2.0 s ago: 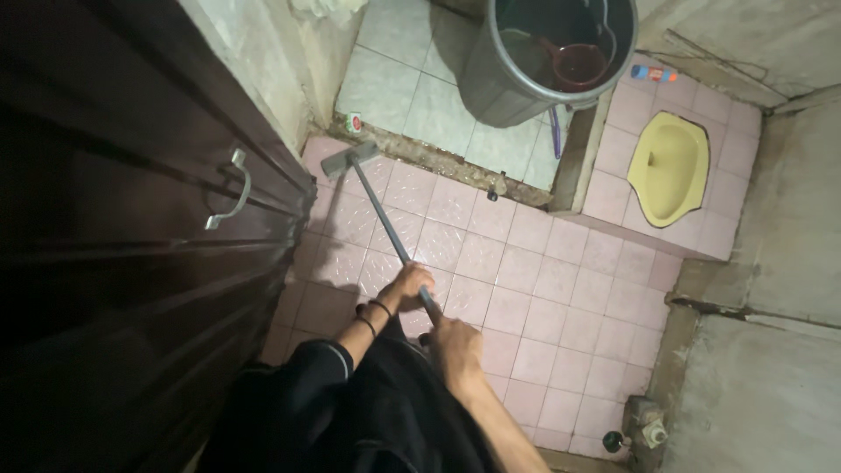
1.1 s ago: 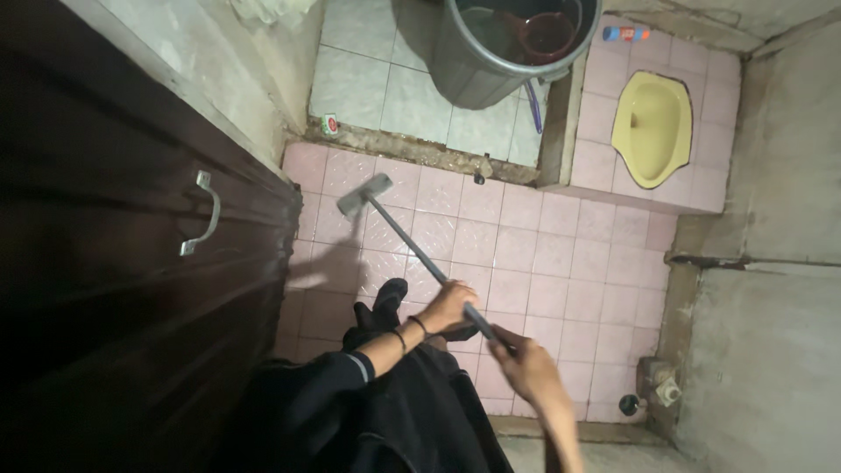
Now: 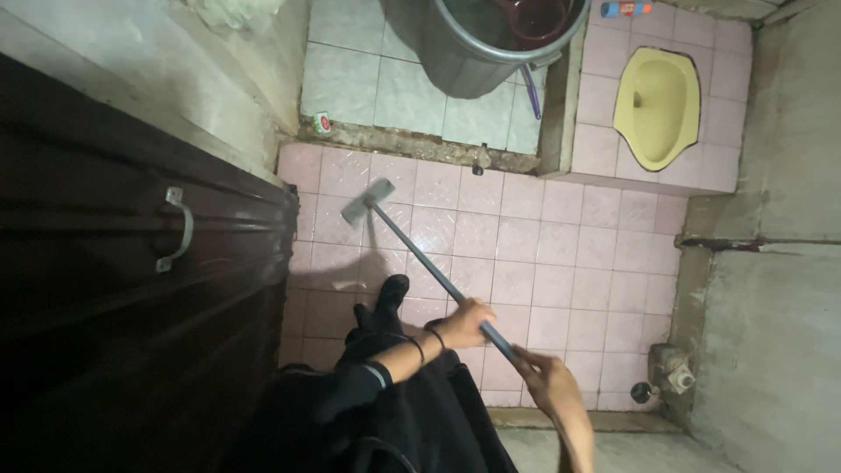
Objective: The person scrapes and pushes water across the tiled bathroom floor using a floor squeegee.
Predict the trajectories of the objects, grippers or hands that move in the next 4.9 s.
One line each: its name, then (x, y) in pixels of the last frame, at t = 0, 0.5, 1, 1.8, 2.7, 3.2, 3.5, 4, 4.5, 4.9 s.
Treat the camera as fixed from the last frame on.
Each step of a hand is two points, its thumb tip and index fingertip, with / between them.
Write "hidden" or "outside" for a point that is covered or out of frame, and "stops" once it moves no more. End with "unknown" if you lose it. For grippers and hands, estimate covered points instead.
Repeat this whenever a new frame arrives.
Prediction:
gray long-handled floor squeegee: (424, 260) (397, 239) (422, 253) (419, 241) (431, 243) (468, 278) (431, 249) (438, 261) (418, 228) (432, 249)
left hand: (492, 333)/(482, 329) (455, 296)/(448, 293) (492, 313)/(488, 310) (488, 271)/(482, 268) (500, 270)/(494, 271) (540, 309)/(524, 311) (501, 282)/(488, 283) (506, 301)/(501, 301) (490, 267)/(476, 262) (508, 294)/(494, 293)
right hand: (515, 355)/(516, 344) (471, 315)/(474, 306) (515, 334)/(519, 326) (501, 295)/(508, 290) (512, 294)/(510, 285) (561, 342)/(552, 329) (512, 311)/(516, 308) (530, 342)/(526, 329) (497, 300)/(494, 287) (521, 329)/(517, 313)

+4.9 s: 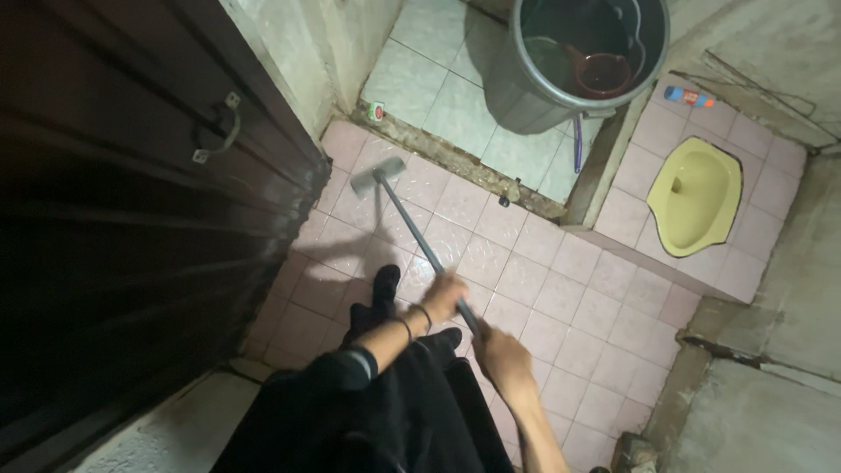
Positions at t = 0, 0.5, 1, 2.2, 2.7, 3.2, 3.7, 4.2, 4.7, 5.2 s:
gray long-handled floor squeegee: (419, 238) (426, 231) (435, 260) (440, 267) (420, 239) (447, 259) (433, 235) (438, 277) (423, 252) (439, 269)
left hand: (477, 309)/(464, 304) (481, 302)/(464, 297) (496, 332)/(477, 328) (502, 341)/(485, 333) (475, 311)/(462, 307) (500, 331)/(481, 325) (478, 304)/(469, 301) (494, 344)/(482, 338) (473, 324)/(469, 321) (495, 340)/(481, 337)
right hand: (476, 338)/(478, 323) (479, 322)/(482, 323) (503, 353)/(502, 347) (504, 364)/(501, 348) (482, 337)/(478, 314) (504, 350)/(500, 337) (490, 329)/(487, 310) (505, 361)/(503, 352) (493, 343)/(492, 335) (504, 365)/(504, 355)

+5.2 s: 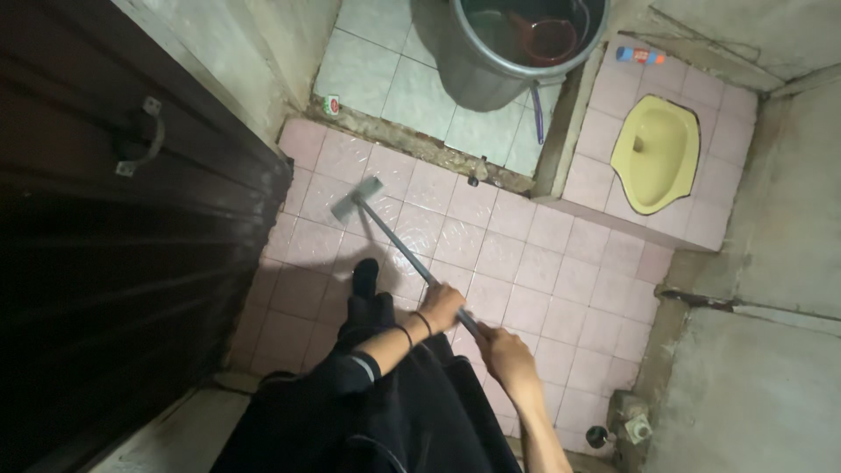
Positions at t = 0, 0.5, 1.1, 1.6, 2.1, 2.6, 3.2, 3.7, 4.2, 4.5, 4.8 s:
gray long-handled floor squeegee: (405, 251) (394, 238) (402, 217) (425, 250) (415, 225) (422, 228) (435, 266) (400, 222) (428, 260) (400, 219) (423, 247)
left hand: (471, 313)/(457, 312) (455, 306)/(441, 303) (450, 284)/(443, 282) (471, 332)/(465, 328) (452, 303)/(450, 298) (461, 302)/(459, 301) (487, 347)/(477, 340) (442, 295)/(437, 296) (475, 328)/(467, 325) (445, 289)/(440, 289) (468, 318)/(463, 315)
right hand: (478, 335)/(477, 326) (465, 329)/(464, 319) (461, 304)/(457, 297) (483, 350)/(479, 339) (467, 322)/(466, 314) (477, 324)/(473, 309) (497, 365)/(495, 341) (457, 320)/(456, 299) (493, 353)/(491, 336) (460, 312)/(460, 297) (489, 339)/(486, 318)

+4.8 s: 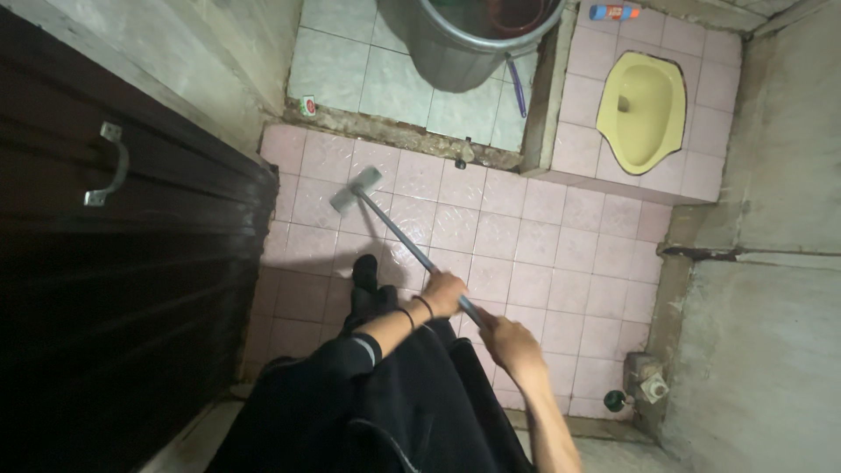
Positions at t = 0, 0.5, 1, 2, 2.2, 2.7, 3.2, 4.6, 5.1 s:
gray long-handled floor squeegee: (407, 243) (383, 224) (418, 258) (423, 261) (398, 236) (418, 262) (382, 229) (431, 259) (428, 249)
left hand: (464, 308)/(458, 305) (440, 284)/(438, 282) (478, 320)/(472, 319) (478, 320)/(474, 319) (462, 289)/(453, 289) (473, 318)/(472, 316) (448, 282)/(436, 284) (467, 337)/(468, 338) (459, 331)/(461, 325)
right hand: (482, 331)/(478, 309) (459, 306)/(454, 288) (498, 344)/(495, 321) (503, 339)/(503, 327) (478, 313)/(478, 304) (501, 336)/(500, 324) (458, 298)/(458, 289) (495, 358)/(498, 348) (489, 353)/(492, 344)

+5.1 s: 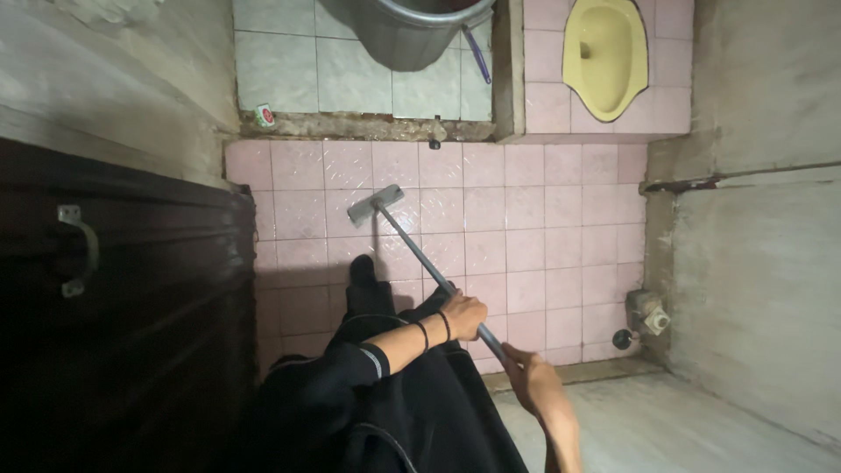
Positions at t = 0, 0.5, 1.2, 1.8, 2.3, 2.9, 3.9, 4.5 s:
gray long-handled floor squeegee: (424, 260) (417, 253) (401, 265) (389, 237) (412, 262) (427, 254) (447, 267) (460, 240)
left hand: (471, 331)/(472, 325) (456, 318)/(456, 319) (428, 341)/(424, 338) (404, 315)/(403, 310) (421, 335)/(418, 331) (432, 339)/(431, 339) (433, 340)/(434, 339) (433, 317)/(431, 312)
right hand: (505, 357)/(506, 345) (488, 344)/(491, 337) (446, 373)/(447, 361) (414, 343)/(415, 342) (436, 363)/(436, 358) (449, 368)/(453, 356) (454, 372)/(450, 374) (442, 347)/(446, 342)

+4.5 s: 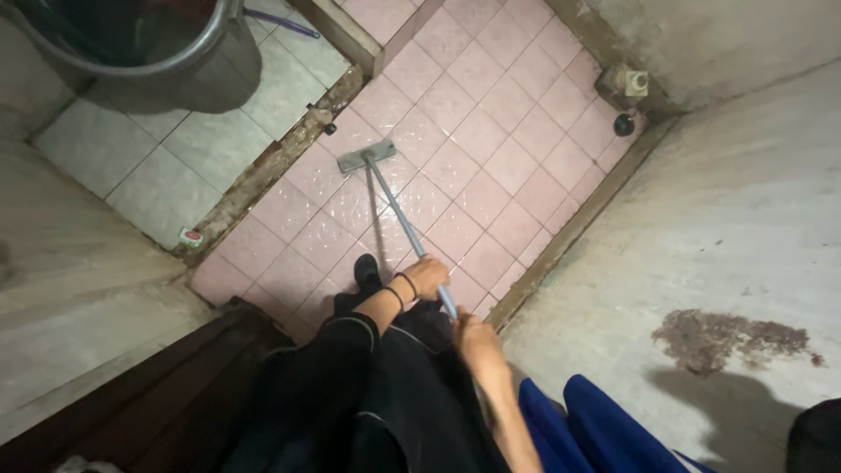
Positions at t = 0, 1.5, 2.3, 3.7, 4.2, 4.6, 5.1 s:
gray long-handled floor squeegee: (403, 222) (426, 248) (434, 256) (424, 226) (424, 228) (443, 260) (432, 226)
left hand: (441, 295)/(437, 291) (454, 329)/(453, 324) (462, 338)/(462, 331) (452, 302)/(452, 299) (457, 303)/(452, 298) (473, 326)/(465, 318) (460, 290)/(456, 286)
right hand: (456, 323)/(458, 313) (474, 353)/(473, 353) (481, 366)/(480, 362) (474, 330)/(475, 326) (474, 334)/(473, 317) (504, 369)/(500, 346) (481, 322)/(482, 307)

